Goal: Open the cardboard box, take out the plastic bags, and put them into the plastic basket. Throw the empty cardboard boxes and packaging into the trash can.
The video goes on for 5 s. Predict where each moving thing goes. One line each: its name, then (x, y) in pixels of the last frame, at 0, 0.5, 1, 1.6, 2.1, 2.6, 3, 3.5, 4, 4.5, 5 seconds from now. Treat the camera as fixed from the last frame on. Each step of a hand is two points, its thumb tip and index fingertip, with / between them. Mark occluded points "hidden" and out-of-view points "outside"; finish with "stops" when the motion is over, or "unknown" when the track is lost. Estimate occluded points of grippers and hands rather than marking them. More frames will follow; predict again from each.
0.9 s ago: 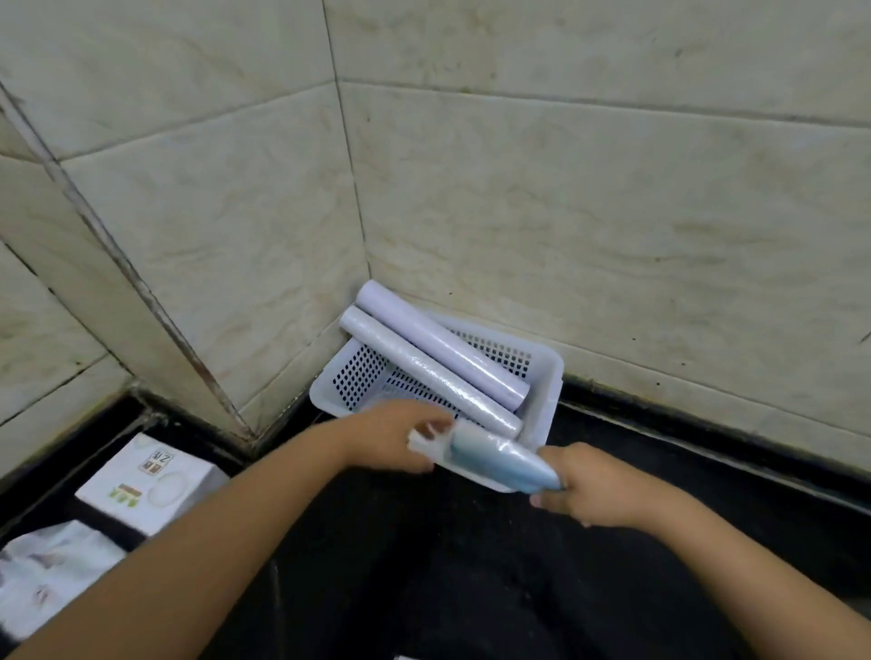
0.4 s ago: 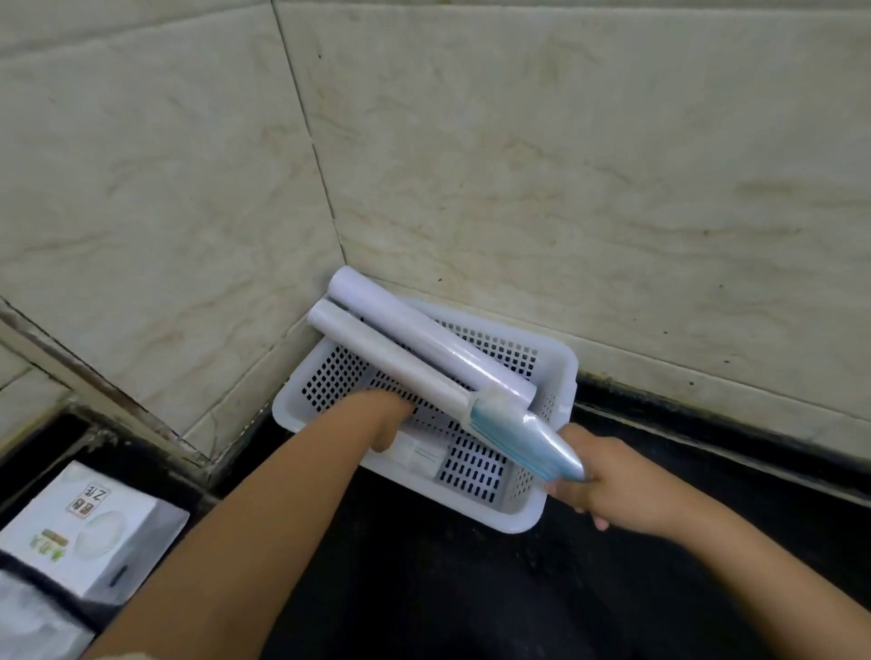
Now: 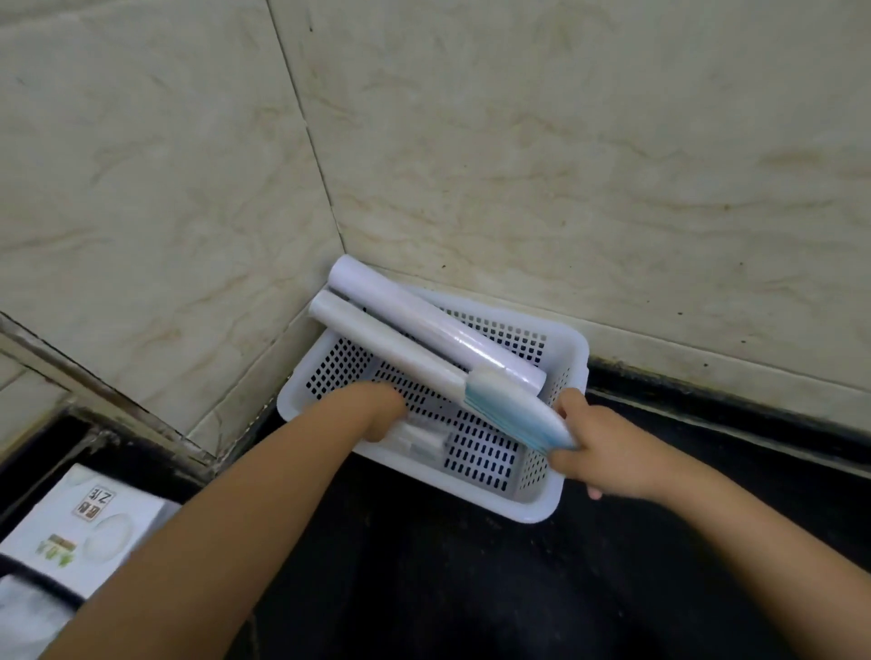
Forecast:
blue pack of plastic bags: (520, 412) (404, 407) hidden hidden hidden hidden hidden hidden hidden hidden hidden
white pack of plastic bags: (416, 437) (378, 428) (407, 431) (390, 416) (390, 416) (390, 416) (390, 416) (390, 416) (390, 416) hidden hidden
left hand: (373, 424)/(399, 417) (344, 401)/(347, 405) (371, 405)/(378, 390) (428, 505)/(435, 481) outside outside outside outside outside unknown
right hand: (538, 453)/(546, 428) (417, 434)/(418, 428) (426, 458)/(440, 456) (500, 496)/(497, 472) outside outside outside outside outside unknown

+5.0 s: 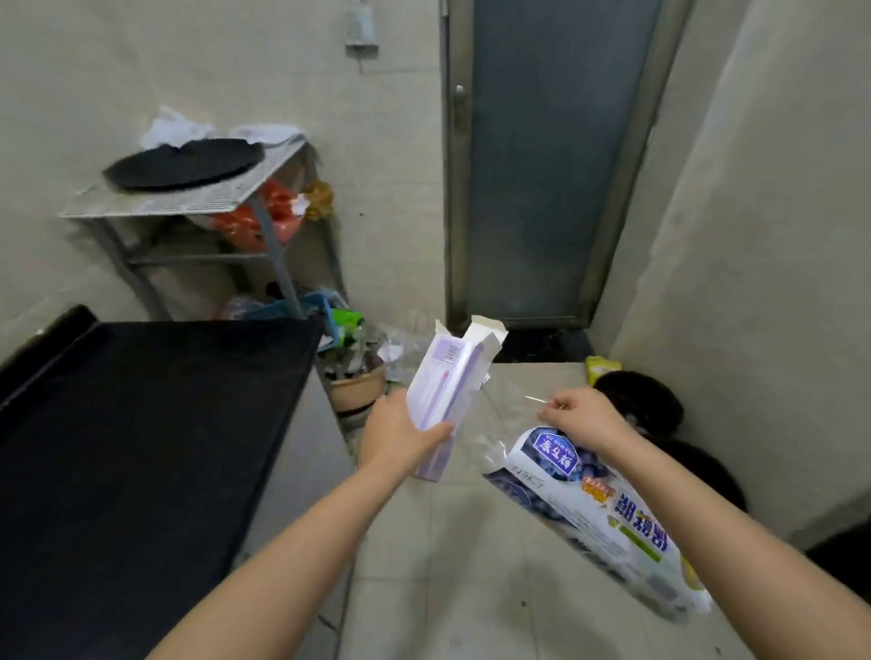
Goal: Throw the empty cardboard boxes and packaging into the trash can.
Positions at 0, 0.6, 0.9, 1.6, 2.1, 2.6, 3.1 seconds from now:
white and purple cardboard box: (446, 395) (683, 370) (690, 373) (682, 446) (703, 431) stops
clear plastic wrapper: (483, 415) (724, 405) (741, 407) (687, 477) (703, 471) (703, 471) (689, 503)
printed cling film paper sleeve: (599, 521) (824, 469) (794, 437) (723, 476) (755, 403) (715, 441) (708, 470)
left hand: (448, 421)/(417, 405) (674, 388)/(640, 383) (686, 389)/(656, 389) (674, 469)/(651, 454) (673, 430)/(665, 427) (664, 448)/(660, 445) (661, 468)/(655, 461)
right hand: (535, 411)/(543, 433) (771, 428)/(785, 441) (764, 435)/(772, 432) (705, 475)/(715, 490) (768, 425)/(766, 416) (715, 488)/(713, 481) (713, 527)/(707, 534)

